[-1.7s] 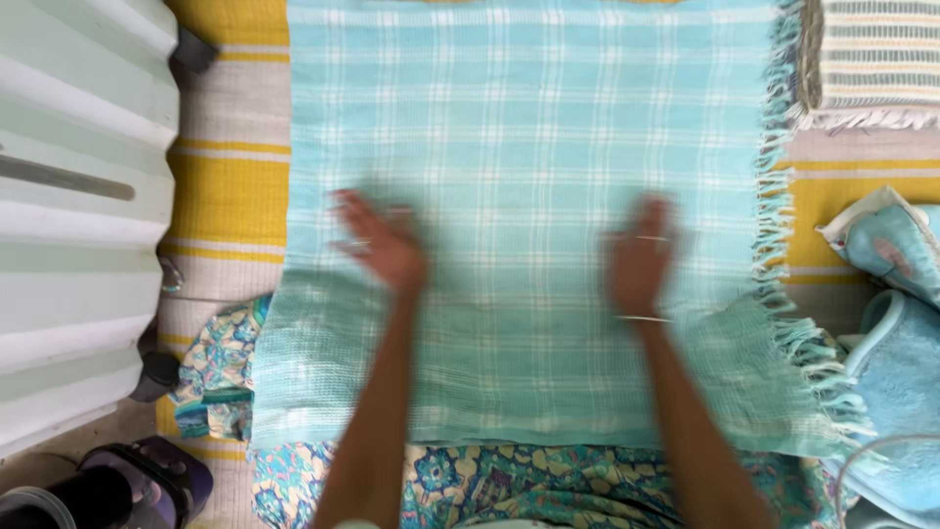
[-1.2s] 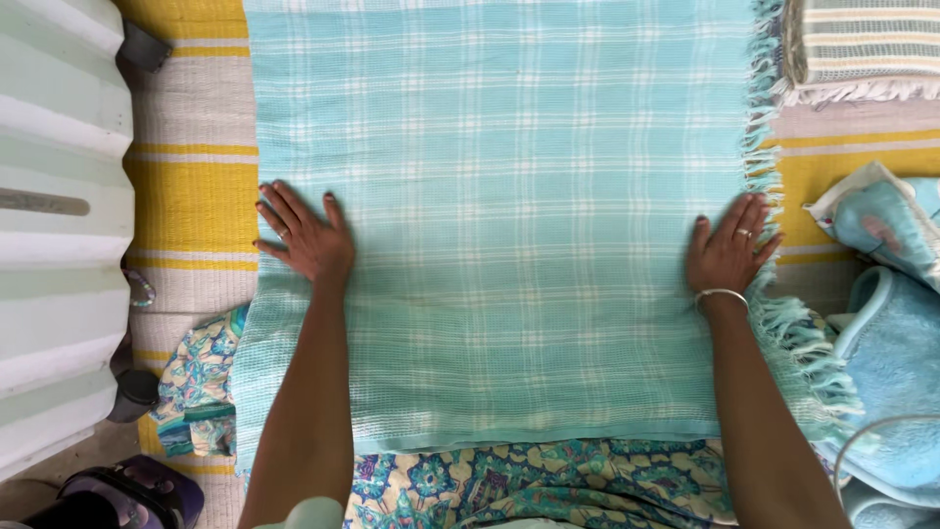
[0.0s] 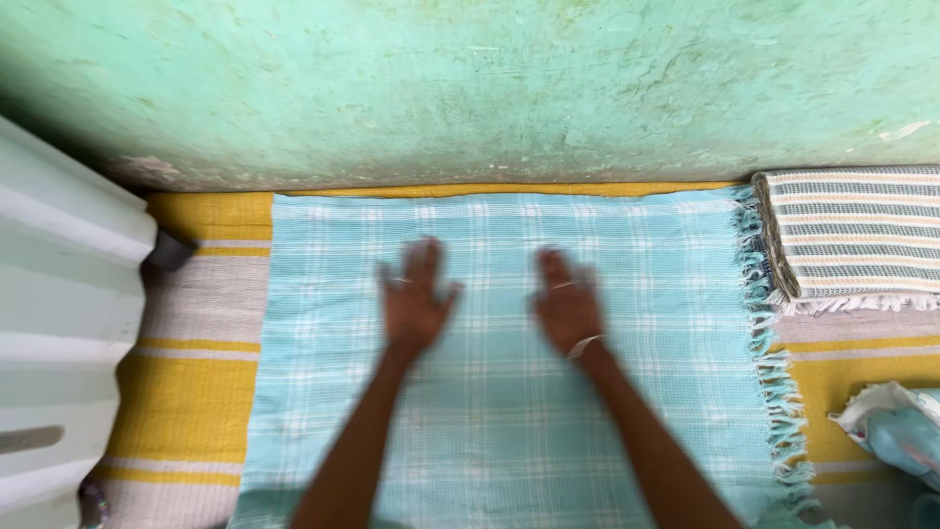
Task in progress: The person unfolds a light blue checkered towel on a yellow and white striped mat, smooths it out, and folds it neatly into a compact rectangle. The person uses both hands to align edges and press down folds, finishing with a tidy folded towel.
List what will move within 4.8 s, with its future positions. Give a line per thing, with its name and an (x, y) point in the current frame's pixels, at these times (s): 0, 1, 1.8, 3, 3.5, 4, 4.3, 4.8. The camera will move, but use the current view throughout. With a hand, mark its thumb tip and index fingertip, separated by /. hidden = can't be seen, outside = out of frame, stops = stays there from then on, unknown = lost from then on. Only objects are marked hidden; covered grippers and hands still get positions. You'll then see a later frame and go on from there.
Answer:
light blue checkered towel: (514, 404) (514, 404) (514, 404) (578, 501) outside outside outside (540, 520)
left hand: (453, 287)/(431, 246) (309, 260)/(286, 227) (491, 472)/(455, 407) outside outside outside outside outside
right hand: (538, 297)/(547, 256) (670, 243)/(699, 210) (576, 496)/(591, 440) outside outside outside outside outside

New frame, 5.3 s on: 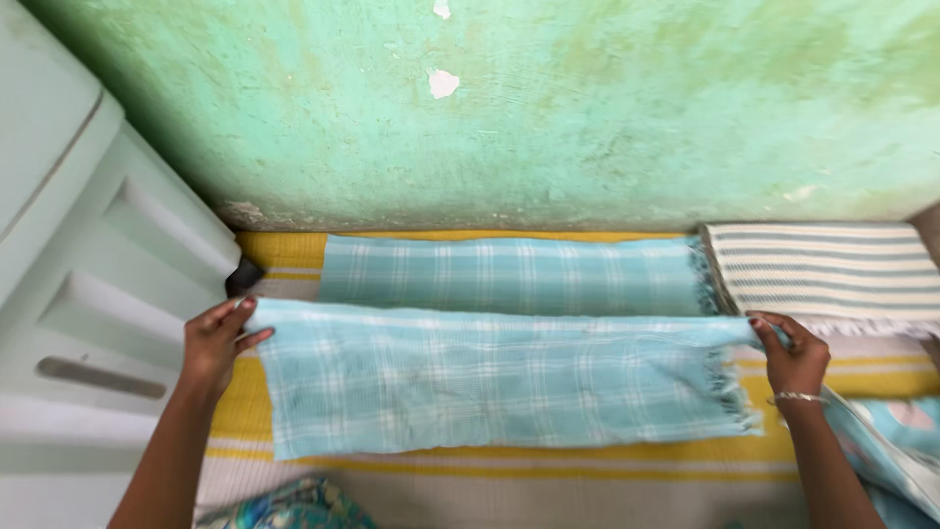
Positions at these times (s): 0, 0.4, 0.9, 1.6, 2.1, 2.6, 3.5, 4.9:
light blue checkered towel: (507, 357) (506, 341) (513, 332) (512, 319) (519, 311) (519, 311) (519, 311) (508, 352)
left hand: (247, 309)/(254, 306) (298, 243)/(304, 245) (313, 238)/(309, 241) (429, 380)/(409, 345) outside/(476, 476) (504, 504)/(503, 480) outside (289, 425)/(266, 424)
right hand: (757, 324)/(758, 322) (701, 255)/(705, 254) (684, 242)/(688, 241) (632, 436)/(655, 402) outside/(610, 500) outside outside (717, 435)/(664, 399)

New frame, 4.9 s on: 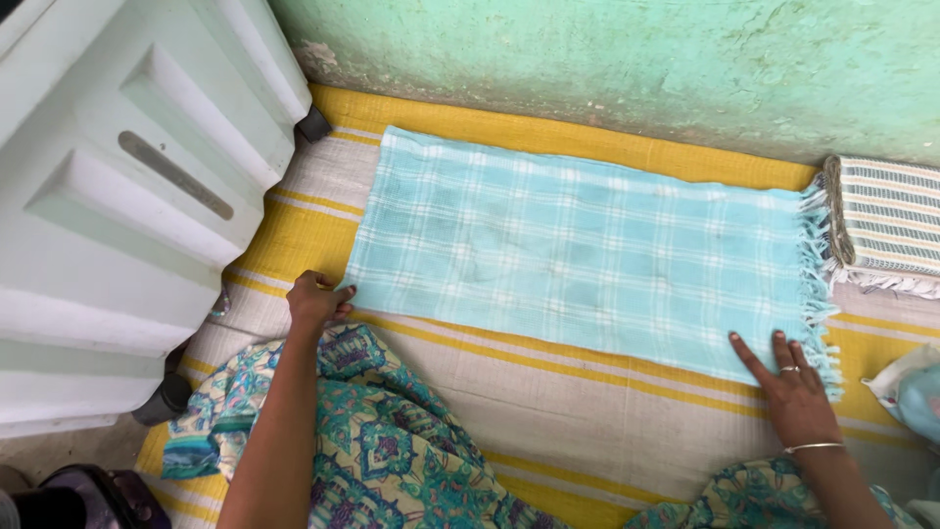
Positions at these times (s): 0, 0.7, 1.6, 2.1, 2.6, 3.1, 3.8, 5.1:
light blue checkered towel: (585, 253) (586, 250) (586, 250) (586, 250) (586, 250) (586, 250) (586, 273) (550, 255)
left hand: (352, 288)/(331, 283) (446, 270)/(423, 237) (472, 196)/(457, 162) (519, 193)/(517, 163) (499, 183)/(474, 149) (414, 275)/(384, 241) (373, 305)/(346, 296) (381, 285)/(357, 269)
right hand: (789, 381)/(740, 335) (682, 321)/(696, 292) (704, 241)/(729, 216) (555, 209)/(562, 173) (722, 248)/(752, 217) (732, 339)/(767, 313) (775, 343)/(807, 339) (388, 236)/(380, 199)

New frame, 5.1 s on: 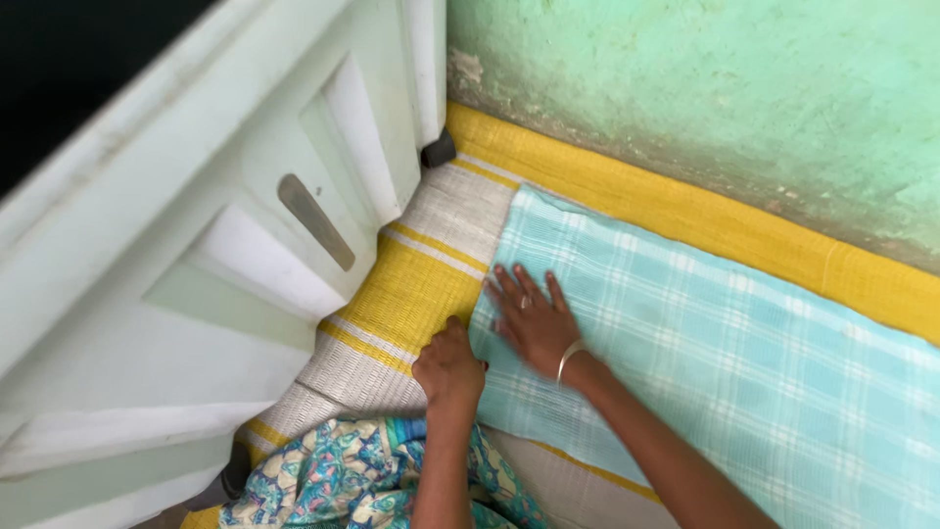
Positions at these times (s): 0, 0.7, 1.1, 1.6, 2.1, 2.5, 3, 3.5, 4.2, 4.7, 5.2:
light blue checkered towel: (720, 385) (751, 397) (759, 399) (757, 397) (753, 413) stops
left hand: (483, 365)/(457, 338) (556, 216)/(547, 197) (551, 212)/(554, 203) (548, 194)/(549, 192) (560, 211)/(543, 174) (578, 284)/(571, 243) (579, 297)/(572, 250) (639, 361)/(632, 313) (562, 381)/(523, 334) (562, 379)/(525, 330) (724, 385)/(736, 339)
right hand: (503, 305)/(501, 259) (571, 325)/(583, 282) (571, 327)/(583, 285) (571, 327)/(582, 285) (574, 328)/(582, 287) (588, 317)/(592, 278) (724, 330)/(755, 298) (775, 421)/(813, 388) (766, 471)/(810, 447) (885, 505)/(929, 482) (731, 397)/(747, 354)

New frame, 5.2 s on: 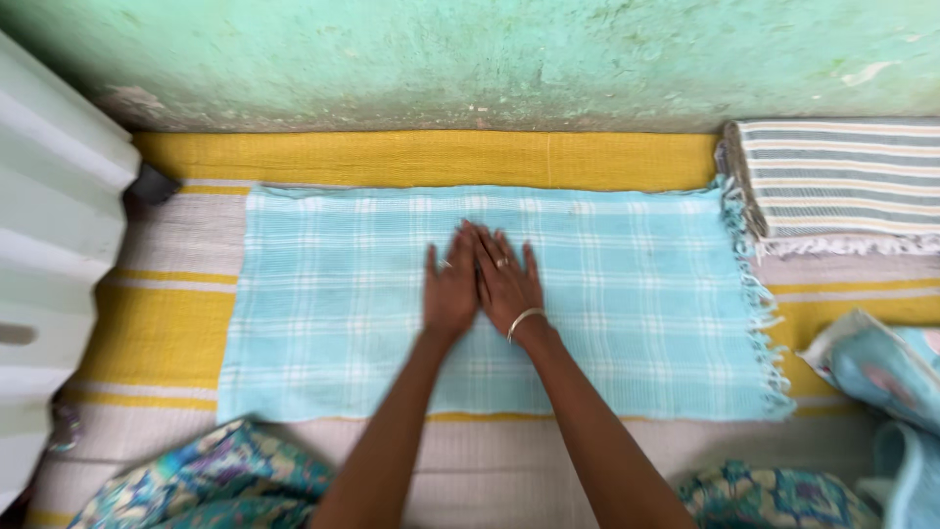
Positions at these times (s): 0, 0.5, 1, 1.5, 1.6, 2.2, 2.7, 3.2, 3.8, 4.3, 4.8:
left hand: (476, 270)/(468, 227) (311, 227)/(268, 198) (309, 188)/(261, 165) (271, 180)/(273, 175) (284, 183)/(276, 177) (294, 176)/(289, 173) (302, 176)/(278, 160) (263, 181)/(219, 160) (284, 337)/(238, 313) (298, 341)/(251, 314) (347, 334)/(315, 299)
right hand: (485, 277)/(484, 236) (634, 221)/(666, 191) (336, 231)/(331, 194) (353, 235)/(349, 199) (352, 235)/(347, 199) (320, 230)/(309, 184) (314, 224)/(325, 182) (435, 274)/(452, 233) (594, 355)/(622, 314) (432, 362)/(437, 318) (619, 333)/(654, 296)

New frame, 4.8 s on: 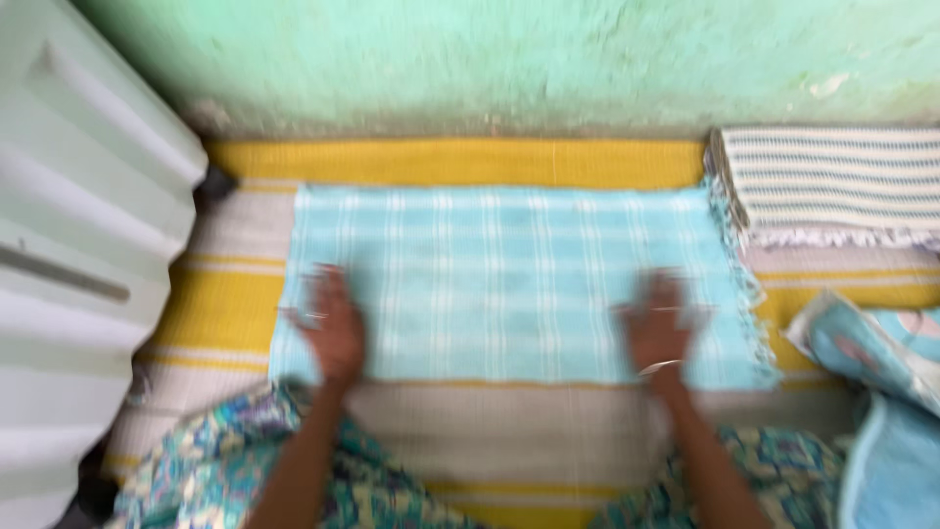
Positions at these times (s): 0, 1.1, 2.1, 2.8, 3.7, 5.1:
left hand: (372, 303)/(345, 270) (454, 219)/(432, 183) (363, 306)/(324, 277) (361, 310)/(324, 280) (364, 319)/(318, 300) (465, 205)/(456, 171)
right hand: (617, 307)/(648, 272) (565, 218)/(575, 188) (685, 305)/(729, 279) (627, 300)/(641, 267) (669, 312)/(683, 279) (469, 216)/(468, 180)

